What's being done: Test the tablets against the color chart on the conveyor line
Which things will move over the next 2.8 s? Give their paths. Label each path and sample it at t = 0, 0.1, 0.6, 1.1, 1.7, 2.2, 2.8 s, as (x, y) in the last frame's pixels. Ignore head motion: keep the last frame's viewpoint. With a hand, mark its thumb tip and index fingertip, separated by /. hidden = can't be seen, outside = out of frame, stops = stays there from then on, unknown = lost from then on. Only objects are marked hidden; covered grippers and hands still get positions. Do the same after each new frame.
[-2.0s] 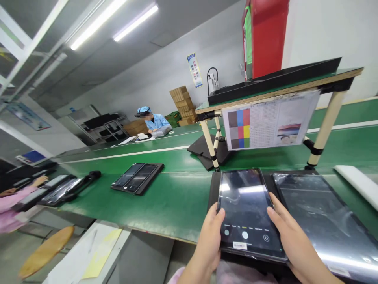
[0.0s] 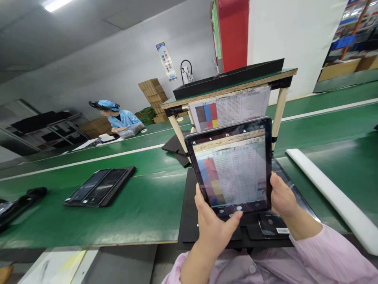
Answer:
black tablet with centered label: (232, 170) (231, 173) (237, 199) (225, 199) (211, 196) stops
left hand: (231, 207)/(194, 185) (210, 203)/(198, 184) (200, 203)/(201, 192) (196, 200)/(195, 191) (230, 217)/(227, 192) (267, 232)/(255, 199) (200, 212)/(204, 200)
right hand: (270, 171)/(249, 173) (270, 171)/(246, 172) (265, 181)/(265, 146) (289, 170)/(284, 145) (302, 183)/(290, 176) (296, 175)/(281, 172) (263, 188)/(253, 184)

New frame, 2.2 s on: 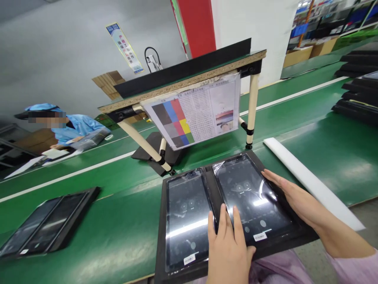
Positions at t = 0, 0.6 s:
left hand: (254, 241)/(238, 208) (175, 242)/(180, 224)
right hand: (277, 176)/(261, 169) (245, 196)/(235, 189)

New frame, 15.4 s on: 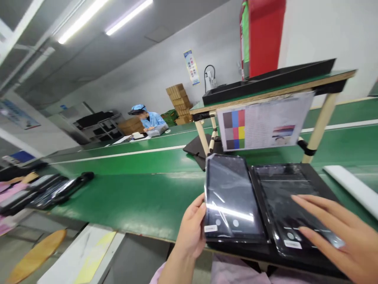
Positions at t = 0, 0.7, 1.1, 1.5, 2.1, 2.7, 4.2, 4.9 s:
black tablet with corner label: (232, 197) (259, 179) (258, 181) (257, 180) (258, 182) (260, 210) (212, 209) (212, 209)
black tablet with off-center label: (292, 207) (292, 207) (292, 207) (292, 207) (292, 207) (292, 207) (292, 207) (268, 187)
left hand: (212, 202)/(214, 192) (232, 212)/(227, 192) (267, 227)/(224, 193) (262, 220)/(225, 193) (232, 209)/(225, 189) (228, 214)/(224, 195) (344, 282)/(298, 213) unknown
right hand: (300, 226)/(289, 196) (318, 200)/(293, 191) (316, 202)/(291, 195) (316, 204)/(292, 196) (317, 202)/(285, 192) (321, 204)/(316, 157) (351, 187)/(325, 185) (338, 192)/(290, 186)

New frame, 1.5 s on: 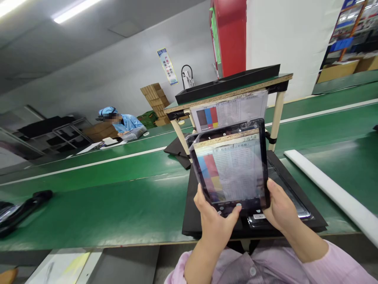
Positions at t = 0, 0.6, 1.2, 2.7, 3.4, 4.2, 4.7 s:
black tablet with corner label: (230, 170) (231, 171) (233, 195) (192, 203) stops
black tablet with off-center label: (287, 196) (287, 196) (287, 196) (287, 196) (235, 169) (230, 171) (229, 171)
left hand: (233, 202)/(199, 184) (205, 197)/(200, 181) (202, 202)/(199, 187) (291, 235)/(261, 191) unknown
right hand: (265, 178)/(251, 176) (267, 177)/(248, 175) (264, 176)/(260, 142) (293, 164)/(280, 165) (275, 165)/(249, 168) (267, 165)/(244, 173) (267, 164)/(243, 173)

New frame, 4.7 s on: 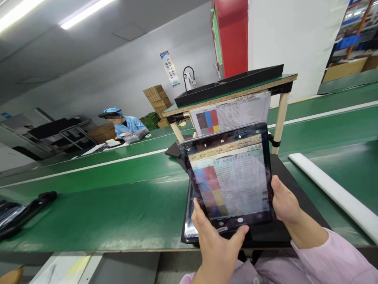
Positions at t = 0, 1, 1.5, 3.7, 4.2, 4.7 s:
black tablet with off-center label: (229, 180) (255, 205) (278, 196) (271, 196) stops
left hand: (236, 219)/(190, 201) (211, 209)/(207, 196) (255, 201)/(243, 183) (198, 208)/(196, 191) (210, 241)/(193, 201) (205, 241)/(194, 202)
right hand: (271, 174)/(245, 181) (283, 177)/(277, 146) (289, 149)/(276, 149) unknown

